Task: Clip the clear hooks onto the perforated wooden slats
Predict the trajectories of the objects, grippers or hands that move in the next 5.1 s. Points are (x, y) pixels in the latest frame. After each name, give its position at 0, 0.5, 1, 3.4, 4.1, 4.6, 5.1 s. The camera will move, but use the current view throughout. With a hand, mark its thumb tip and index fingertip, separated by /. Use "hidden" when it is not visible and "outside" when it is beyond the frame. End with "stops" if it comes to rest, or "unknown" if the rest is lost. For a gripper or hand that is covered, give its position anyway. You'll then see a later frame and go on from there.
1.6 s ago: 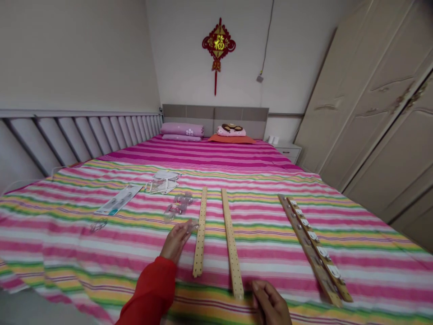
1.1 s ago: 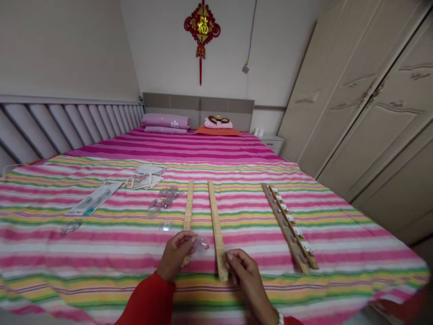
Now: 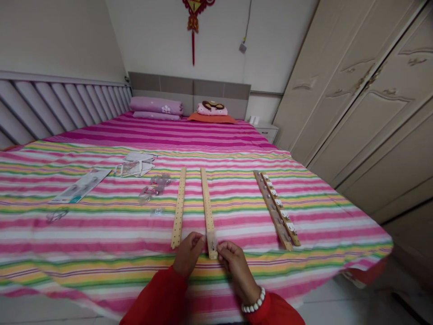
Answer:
clear adhesive hook: (158, 212) (158, 212) (158, 212) (158, 212) (157, 214) (167, 215) (209, 243)
left hand: (208, 237)/(205, 242) (213, 240)/(211, 243) (213, 238)/(210, 248) (212, 248)/(209, 250) (154, 211)/(149, 209) (161, 219)/(161, 218) (199, 244)/(201, 246)
right hand: (218, 245)/(219, 252) (218, 244)/(223, 255) (217, 243)/(222, 254) (211, 232)/(218, 244) (226, 235)/(221, 244) (224, 234)/(221, 245) (221, 231)/(216, 240)

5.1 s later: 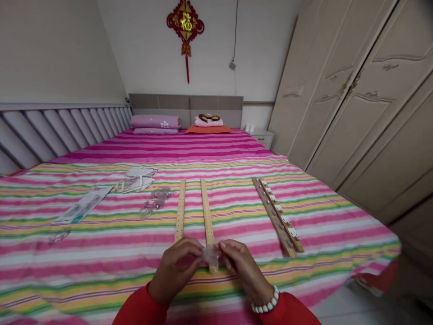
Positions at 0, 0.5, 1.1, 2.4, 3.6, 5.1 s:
clear adhesive hook: (210, 255) (215, 246) (211, 241) stops
left hand: (200, 256)/(202, 258) (204, 238)/(205, 231) (207, 240)/(207, 240) (209, 239)/(208, 235) (210, 243)/(206, 238) (143, 216)/(141, 216)
right hand: (221, 241)/(217, 251) (220, 241)/(222, 243) (213, 236)/(215, 237) (213, 236)/(217, 240) (206, 228)/(216, 233) (214, 225)/(218, 233)

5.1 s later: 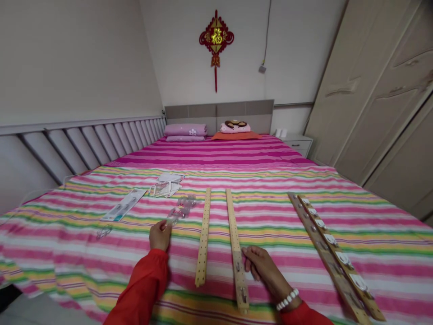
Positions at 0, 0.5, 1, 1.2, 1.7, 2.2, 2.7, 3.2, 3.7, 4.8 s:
clear adhesive hook: (172, 219) (182, 231) (231, 259) (243, 270) (243, 273) (241, 252) (236, 243) stops
left hand: (170, 223)/(168, 222) (177, 238)/(179, 235) (214, 269)/(224, 267) (229, 283)/(240, 281) (229, 275)/(242, 276) (238, 255)/(235, 242) (235, 244)/(231, 235) (236, 243)/(232, 235) (236, 244)/(231, 236) (237, 247)/(230, 240)
right hand: (242, 247)/(247, 258) (243, 247)/(248, 258) (251, 248)/(251, 259) (253, 251)/(245, 257) (248, 274)/(245, 271) (248, 250)/(249, 250) (240, 243)/(240, 242) (239, 242)/(239, 242) (239, 242)/(240, 242) (229, 234)/(243, 240)

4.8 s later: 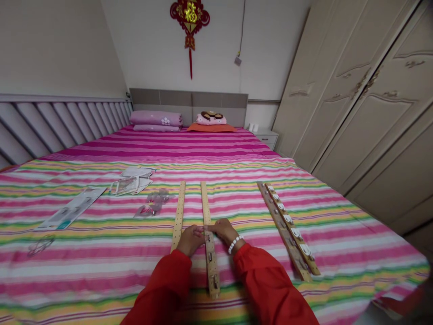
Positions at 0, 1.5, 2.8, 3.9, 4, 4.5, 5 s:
clear adhesive hook: hidden hidden (149, 210) (149, 210) (149, 210) (183, 225) (210, 240)
left hand: (211, 239)/(204, 233) (210, 238)/(205, 234) (151, 212)/(150, 214) (147, 210)/(148, 215) (147, 211)/(148, 216) (184, 232)/(180, 235) (205, 251)/(211, 244)
right hand: (203, 227)/(216, 230) (213, 231)/(213, 230) (215, 233)/(213, 238) (215, 232)/(215, 237) (215, 233)/(215, 237) (219, 231)/(219, 238) (220, 229)/(210, 237)

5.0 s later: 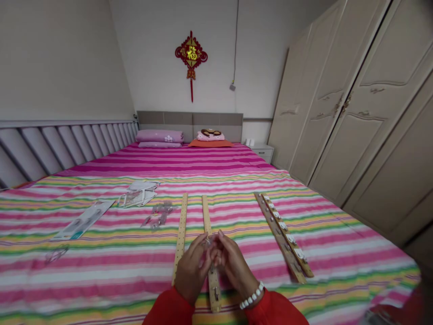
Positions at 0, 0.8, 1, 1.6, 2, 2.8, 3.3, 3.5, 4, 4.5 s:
clear adhesive hook: (211, 242) (211, 245) (211, 244) (210, 250) (213, 244) (210, 246) (211, 235) (210, 229) stops
left hand: (207, 252)/(212, 246) (207, 252)/(208, 249) (206, 247)/(206, 247) (207, 243)/(209, 242) (207, 242)/(206, 240) (208, 245)/(210, 242) (210, 236)/(208, 234) (209, 229)/(207, 229) (207, 233)/(206, 233) (206, 235)/(205, 233)
right hand: (219, 231)/(212, 240) (218, 241)/(214, 235) (219, 241)/(215, 232) (219, 258)/(213, 243) (218, 247)/(218, 257) (217, 244)/(220, 249) (215, 226)/(216, 229) (213, 221)/(214, 222) (211, 222)/(212, 225) (210, 223)/(211, 226)

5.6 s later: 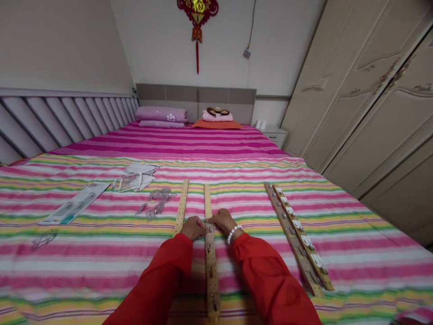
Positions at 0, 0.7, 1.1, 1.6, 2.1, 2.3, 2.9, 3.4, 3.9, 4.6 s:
clear adhesive hook: hidden hidden hidden hidden hidden hidden (152, 207) (179, 226) (202, 238) (207, 229)
left hand: (210, 231)/(202, 227) (209, 232)/(204, 225) (208, 232)/(211, 222) (209, 230)/(213, 221) (208, 228)/(211, 219) (196, 220)/(197, 217) (160, 209)/(160, 214) (167, 238)/(173, 234) (190, 247)/(199, 245) (197, 239)/(205, 238)
right hand: (205, 219)/(215, 217) (213, 228)/(215, 217) (212, 231)/(215, 217) (207, 232)/(213, 216) (213, 220)/(214, 217) (214, 219)/(215, 219) (215, 219)/(215, 220) (217, 219)/(218, 219) (210, 227)/(207, 231) (210, 231)/(213, 235)

